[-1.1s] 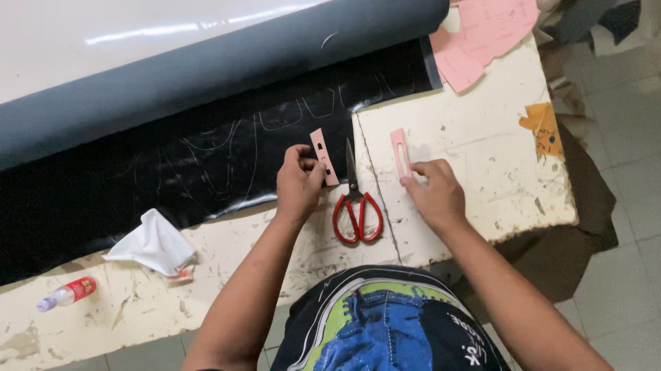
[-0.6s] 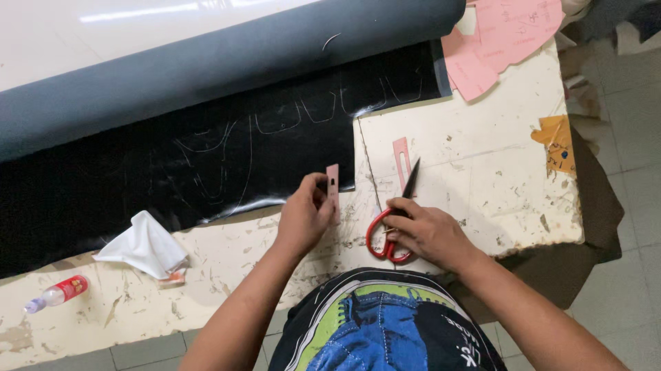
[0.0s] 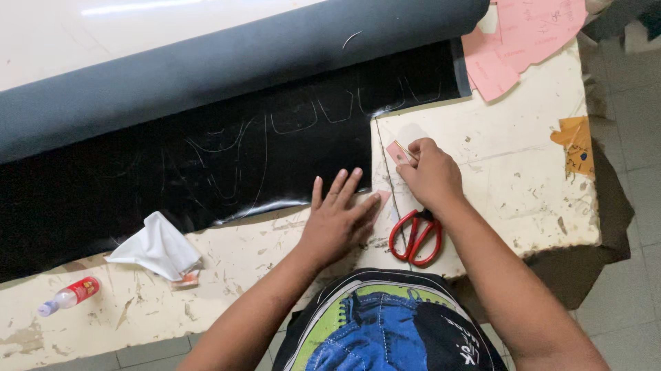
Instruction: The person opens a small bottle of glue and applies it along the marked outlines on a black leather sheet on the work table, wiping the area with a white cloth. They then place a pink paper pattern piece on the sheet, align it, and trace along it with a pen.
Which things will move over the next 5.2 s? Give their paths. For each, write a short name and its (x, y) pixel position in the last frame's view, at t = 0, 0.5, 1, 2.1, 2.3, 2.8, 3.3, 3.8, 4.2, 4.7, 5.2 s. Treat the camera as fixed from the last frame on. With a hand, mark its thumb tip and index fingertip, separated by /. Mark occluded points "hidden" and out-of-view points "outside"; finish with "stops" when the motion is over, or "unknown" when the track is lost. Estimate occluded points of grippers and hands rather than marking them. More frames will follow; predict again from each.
pink pattern strip with long slot: (401, 157) (360, 150) (359, 155) stops
pink pattern strip with two holes: (380, 201) (375, 229) stops
thin marking pen: hidden (384, 146) hidden hidden hidden hidden (383, 122) (373, 118) (376, 120) (381, 177) (385, 190)
left hand: (375, 224)/(381, 193) (348, 180)/(346, 154) (361, 180)/(358, 136) (359, 179)/(357, 135) (361, 178)/(360, 136) (361, 179)/(359, 139) (358, 181)/(358, 143) (357, 178)/(359, 151) (357, 178)/(360, 151) (358, 180)/(361, 151) (357, 183)/(359, 164)
right hand: (390, 157)/(406, 137) (361, 148)/(362, 126) (366, 160)/(353, 139) (370, 163)/(351, 141) (369, 162)/(351, 140) (366, 156)/(360, 133) (367, 110)/(365, 102) (350, 105)/(347, 105) (355, 111)/(359, 109) (369, 176)/(369, 171) (374, 188)/(372, 182)

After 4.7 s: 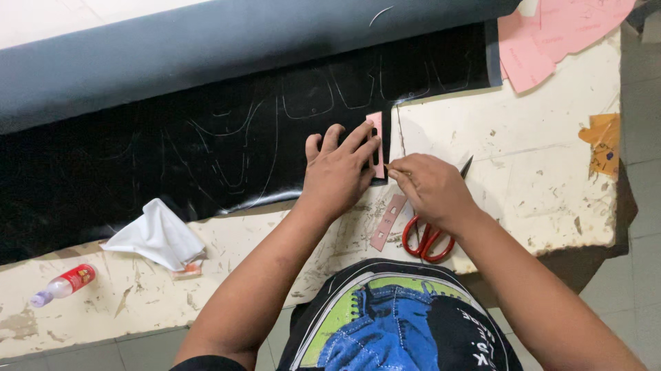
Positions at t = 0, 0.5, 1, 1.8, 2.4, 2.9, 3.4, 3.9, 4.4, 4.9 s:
thin marking pen: (399, 170) (403, 185) (392, 186) (386, 171) (395, 134) (382, 118) (394, 125) (390, 160) (385, 150) (397, 136)
left hand: (371, 170)/(376, 140) (370, 173)/(372, 153) (370, 163)/(371, 153) (376, 175)/(373, 142) (373, 181)/(372, 153) (373, 179)/(371, 154) (372, 180)/(365, 163) (371, 180)/(364, 166) (372, 179)/(365, 164) (372, 180)/(371, 149)
right hand: (386, 169)/(386, 163) (391, 182)/(389, 175) (375, 184)/(374, 177) (373, 170)/(372, 164) (385, 131)/(385, 128) (364, 112)/(365, 110) (381, 117)/(384, 114) (381, 161)/(383, 158) (374, 148)/(375, 143) (390, 129)/(389, 130)

